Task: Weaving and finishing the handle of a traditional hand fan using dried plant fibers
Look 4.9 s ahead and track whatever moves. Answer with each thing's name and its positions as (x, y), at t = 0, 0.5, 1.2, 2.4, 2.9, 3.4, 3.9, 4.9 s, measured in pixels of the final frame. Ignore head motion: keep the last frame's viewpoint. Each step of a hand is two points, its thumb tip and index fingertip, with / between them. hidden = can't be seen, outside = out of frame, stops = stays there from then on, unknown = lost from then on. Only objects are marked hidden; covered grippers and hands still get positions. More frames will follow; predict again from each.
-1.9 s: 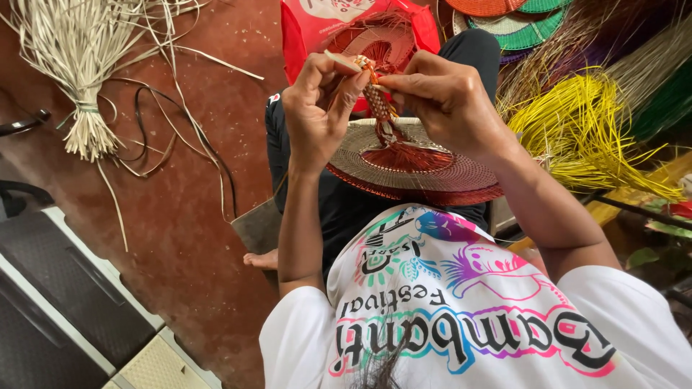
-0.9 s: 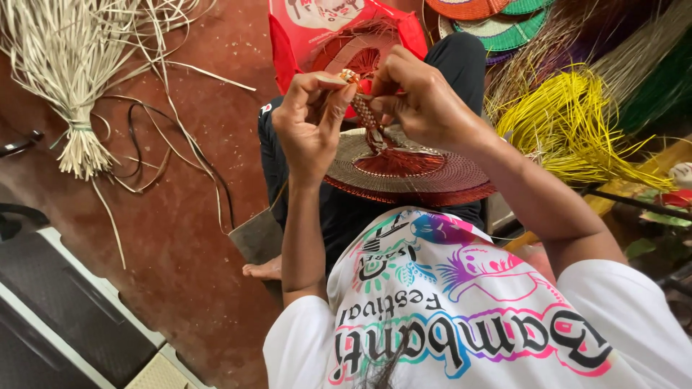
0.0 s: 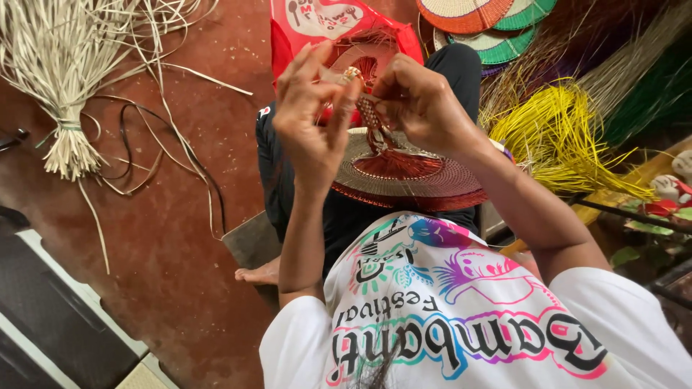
left hand: (359, 86)/(347, 106) (353, 93)/(353, 94) (375, 119)/(370, 122) (378, 92)/(367, 93) (360, 92)/(348, 93) (362, 92)/(355, 86) (367, 92)/(358, 90) (368, 95)/(357, 95)
right hand: (379, 105)/(382, 100) (387, 106)/(383, 100) (384, 108)/(384, 99) (387, 107)/(385, 98) (382, 104)/(387, 102) (394, 113)/(395, 104) (390, 110)/(399, 100) (391, 108)/(398, 99)

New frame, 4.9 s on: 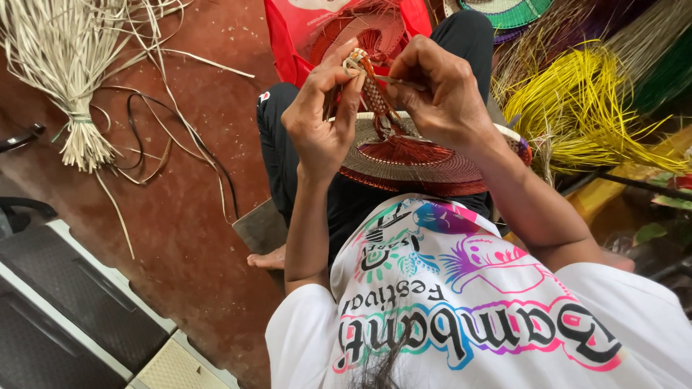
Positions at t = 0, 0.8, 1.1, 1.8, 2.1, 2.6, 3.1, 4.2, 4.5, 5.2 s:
red and cream woven hand fan: (402, 148) (403, 147) (404, 147) (403, 149) (401, 153) (399, 151) (386, 155) (381, 151) stops
left hand: (364, 81)/(352, 82) (368, 78)/(359, 70) (371, 83)/(359, 79) (373, 86)/(361, 80) (377, 82)/(365, 80) (361, 73)/(338, 64) (271, 117)/(273, 75) (331, 84)/(329, 79) (332, 83)/(323, 70) (339, 78)/(331, 60)
right hand: (391, 93)/(397, 84) (387, 91)/(397, 80) (384, 89)/(400, 79) (379, 94)/(381, 75) (388, 91)/(384, 89) (400, 131)/(401, 129) (360, 118)/(365, 106) (365, 109)/(372, 107) (360, 92)/(378, 59) (390, 54)/(369, 49)

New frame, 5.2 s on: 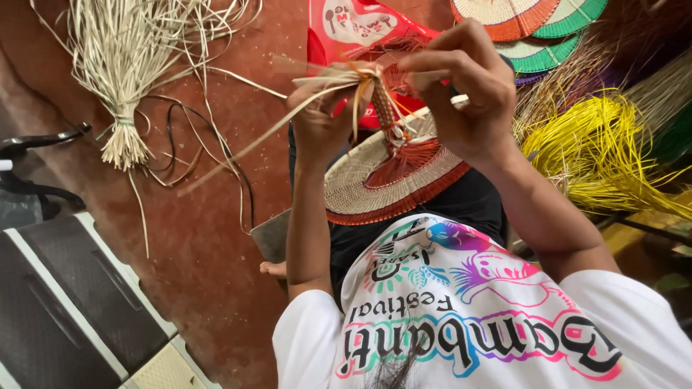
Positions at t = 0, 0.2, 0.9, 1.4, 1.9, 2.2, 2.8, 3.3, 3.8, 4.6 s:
left hand: (370, 93)/(365, 77) (363, 89)/(360, 69) (366, 102)/(361, 75) (374, 103)/(371, 72) (370, 107)/(374, 73) (372, 93)/(374, 74) (376, 100)/(371, 73) (374, 98)/(368, 73) (376, 112)/(366, 89) (379, 101)/(378, 80)
right hand: (418, 73)/(401, 67) (415, 91)/(399, 71) (402, 112)/(387, 92) (406, 107)/(387, 83) (407, 106)/(391, 81) (404, 105)/(392, 84) (401, 109)/(386, 87) (388, 110)/(387, 84) (393, 105)/(392, 90) (395, 95)/(400, 92)

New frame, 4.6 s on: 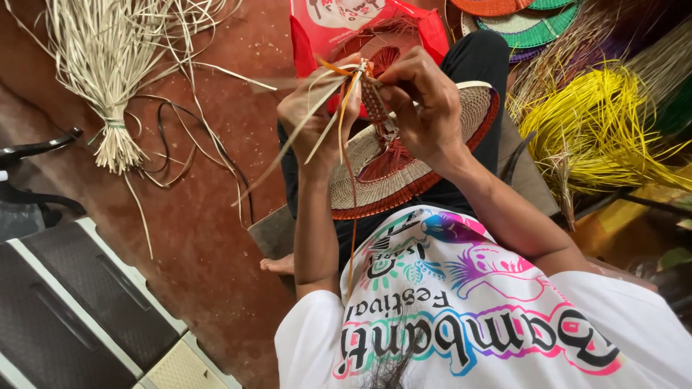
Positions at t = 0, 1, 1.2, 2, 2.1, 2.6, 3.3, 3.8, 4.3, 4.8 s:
red and cream woven hand fan: (393, 156) (394, 157) (392, 158) (394, 160) (396, 160) (400, 160) (405, 159) (406, 159) (406, 158) (411, 155)
left hand: (361, 95)/(358, 73) (361, 94)/(357, 64) (360, 94)/(355, 66) (367, 95)/(364, 66) (368, 95)/(365, 61) (373, 93)/(376, 63) (349, 90)/(363, 61) (380, 83)/(375, 62) (369, 101)/(366, 79) (403, 168)/(389, 178)
right hand: (378, 87)/(383, 84) (379, 90)/(386, 85) (386, 85)/(388, 87) (393, 87)/(393, 86) (401, 90)/(395, 84) (402, 81)/(401, 82) (397, 92)/(405, 86) (396, 90)/(402, 82) stops

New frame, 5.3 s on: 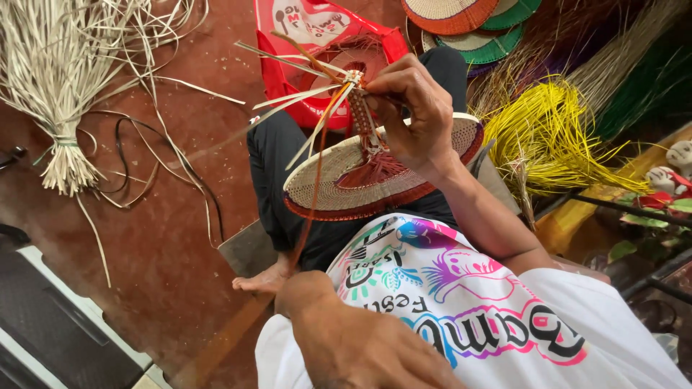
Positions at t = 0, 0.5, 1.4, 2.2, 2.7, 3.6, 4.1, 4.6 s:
left hand: (386, 387)/(422, 380) (390, 238)/(395, 244) (344, 99)/(336, 93) (352, 108)/(352, 103) (357, 123)/(355, 122) (360, 125)/(345, 118) (356, 104)/(352, 97) (365, 109)/(353, 96)
right hand: (362, 98)/(370, 91) (365, 95)/(371, 90) (363, 98)/(369, 90) (365, 97)/(371, 89) (362, 100)/(365, 92) (359, 98)/(361, 89) (369, 102)/(362, 93) (357, 108)/(355, 99)

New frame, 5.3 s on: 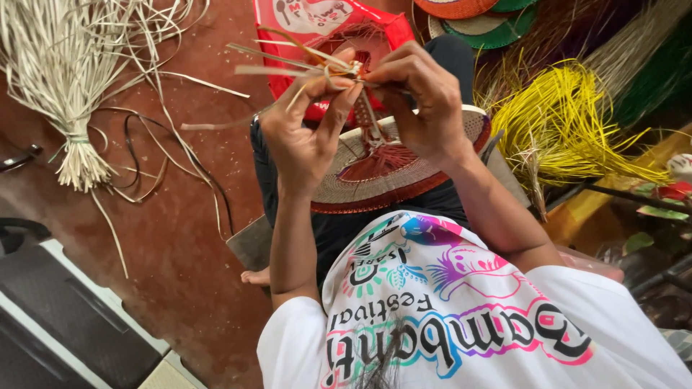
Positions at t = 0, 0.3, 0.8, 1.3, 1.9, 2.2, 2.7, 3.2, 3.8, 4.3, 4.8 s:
red and cream woven hand fan: (381, 158) (380, 161) (379, 162) (378, 162) (376, 164) stops
left hand: (360, 94)/(352, 82) (349, 90)/(339, 80) (353, 88)/(346, 79) (360, 92)/(349, 80) (364, 89)/(356, 82) (356, 83)/(338, 77) (359, 99)/(328, 94) (358, 99)/(338, 71) stops
right hand: (375, 91)/(371, 81) (377, 89)/(375, 87) (383, 84)/(379, 87) (379, 111)/(378, 98) (383, 110)/(379, 108) (378, 137)/(374, 133) (366, 128)/(373, 125) (374, 133)/(382, 140) (393, 146)/(372, 105) (375, 119)/(363, 100) (375, 118)/(363, 99)

